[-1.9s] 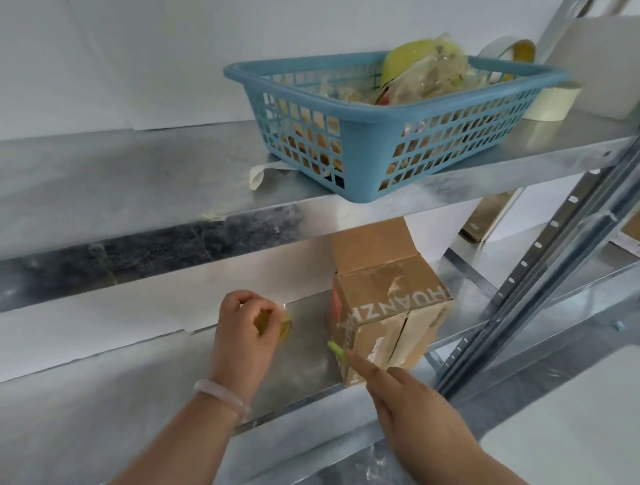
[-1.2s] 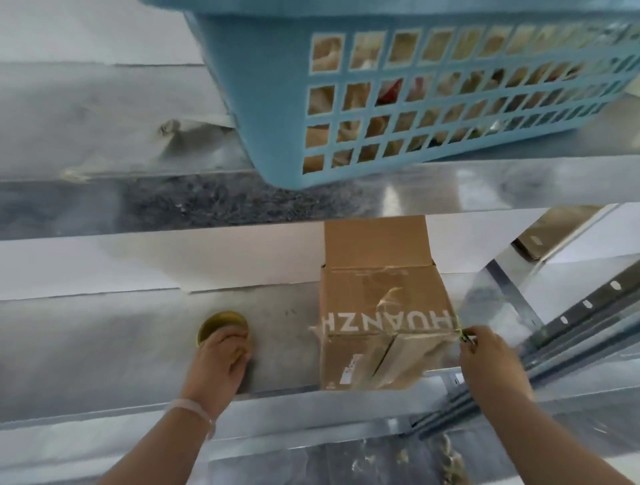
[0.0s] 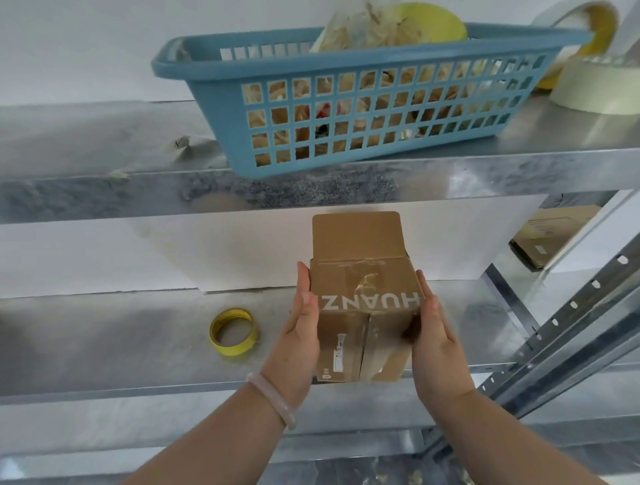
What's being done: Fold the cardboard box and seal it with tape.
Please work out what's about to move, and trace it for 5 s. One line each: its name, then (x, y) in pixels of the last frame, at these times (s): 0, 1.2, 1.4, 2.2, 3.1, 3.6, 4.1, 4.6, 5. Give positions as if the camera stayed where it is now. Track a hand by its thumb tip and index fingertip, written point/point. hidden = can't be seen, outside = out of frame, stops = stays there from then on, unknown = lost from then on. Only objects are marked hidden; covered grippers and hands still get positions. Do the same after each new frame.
brown ZHUANZHUAN cardboard box: (363, 305) (376, 283) (343, 288) (322, 281) (325, 298) stops
yellow-cored roll of clear tape: (233, 332) (233, 332) (233, 332) (226, 299) (229, 334) (217, 328) (239, 313) (245, 308) (241, 308)
left hand: (314, 291)/(308, 259) (293, 324)/(305, 333) (292, 344)/(299, 347) (228, 318)/(236, 297) (197, 309)/(211, 336) (216, 321)/(204, 336) (262, 313)/(223, 323) (270, 305)/(230, 322) (263, 304)/(227, 322)
right hand: (431, 291)/(417, 269) (401, 327)/(414, 280) (340, 324)/(335, 283) (255, 314)/(265, 266) (315, 276)/(307, 291) (402, 265)/(397, 270) (413, 290)/(409, 297) (382, 302)/(389, 313) (403, 292)/(397, 273)

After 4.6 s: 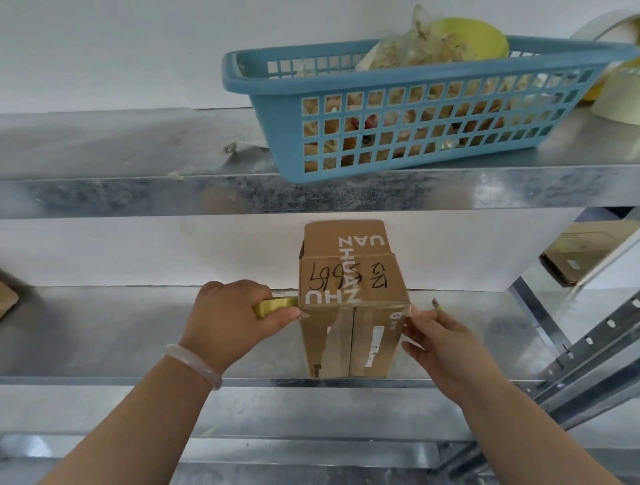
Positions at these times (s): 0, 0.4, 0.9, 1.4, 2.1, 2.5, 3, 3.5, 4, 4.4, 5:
brown ZHUANZHUAN cardboard box: (352, 302) (352, 302) (346, 296) (349, 289) (349, 296) stops
yellow-cored roll of clear tape: (274, 307) (270, 306) (275, 305) (268, 304) (264, 317) (265, 328) (257, 338) (266, 332) (247, 300) (244, 316) (240, 333)
green utility knife: (437, 306) (437, 306) (437, 306) (437, 306) (442, 320) (444, 325) (406, 332) (292, 326) (290, 347) (447, 342) (431, 333)
left hand: (299, 306)/(259, 320) (292, 305)/(256, 320) (299, 303)/(263, 315) (286, 320)/(287, 294) (283, 317)/(284, 318) (275, 320)/(277, 325) (275, 329)/(274, 321) (280, 327)/(280, 328) (255, 296)/(254, 295) (250, 314)/(251, 319) (248, 360)/(260, 335)
right hand: (407, 309)/(414, 321) (430, 300)/(424, 281) (359, 305)/(351, 282) (315, 316)/(313, 286) (366, 298)/(364, 259) (447, 350)/(450, 342) (407, 364)/(395, 339) (309, 396)/(296, 342) (314, 378)/(297, 336) (450, 376)/(452, 343) (427, 337)/(431, 314)

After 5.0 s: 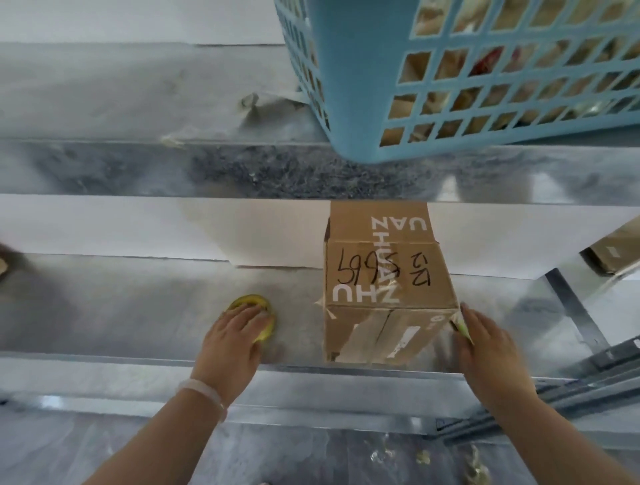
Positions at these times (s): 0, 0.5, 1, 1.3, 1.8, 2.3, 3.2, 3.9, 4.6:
brown ZHUANZHUAN cardboard box: (385, 285) (385, 282) (385, 285) (386, 281) (386, 286) (383, 315) (376, 330) (359, 344) (361, 343)
yellow-cored roll of clear tape: (250, 317) (238, 323) stops
green utility knife: (461, 326) (497, 369) stops
left hand: (259, 346)/(272, 319) (345, 280)/(321, 241) (331, 281)/(320, 245) (364, 284)/(333, 241) (341, 272)/(340, 238) (328, 294)/(308, 262) (307, 294)/(307, 323) (327, 311)/(315, 277) (339, 337)/(315, 287)
right hand: (456, 330)/(460, 304) (439, 287)/(449, 251) (458, 294)/(449, 255) (418, 281)/(445, 250) (443, 291)/(448, 256) (485, 352)/(491, 327) (449, 287)/(438, 313) (397, 314)/(414, 284) (392, 337)/(419, 292)

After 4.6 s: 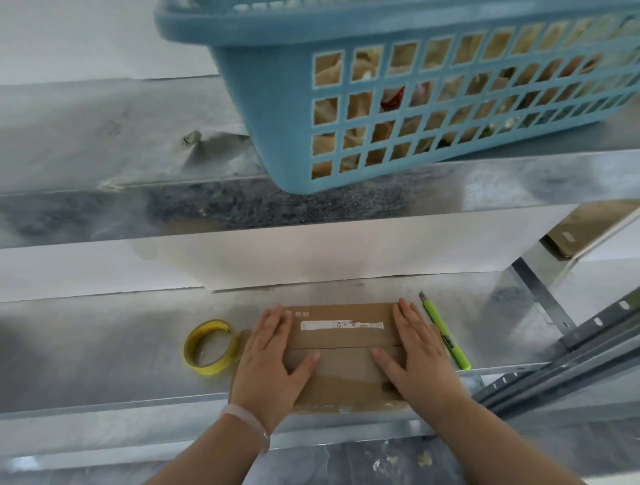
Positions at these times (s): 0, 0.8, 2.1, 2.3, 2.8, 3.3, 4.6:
brown ZHUANZHUAN cardboard box: (342, 356) (349, 348) (338, 354) (338, 356) (339, 360) (290, 372) outside
left hand: (320, 354)/(291, 306) (308, 344)/(275, 304) (244, 361)/(254, 335) (253, 360)/(247, 344) (270, 410)/(232, 325) (162, 386)/(165, 372) outside
right hand: (372, 346)/(393, 298) (409, 316)/(409, 302) (428, 348)/(408, 339) (428, 337)/(422, 366) (414, 384)/(419, 312) (402, 332)/(394, 315) outside/(12, 329)

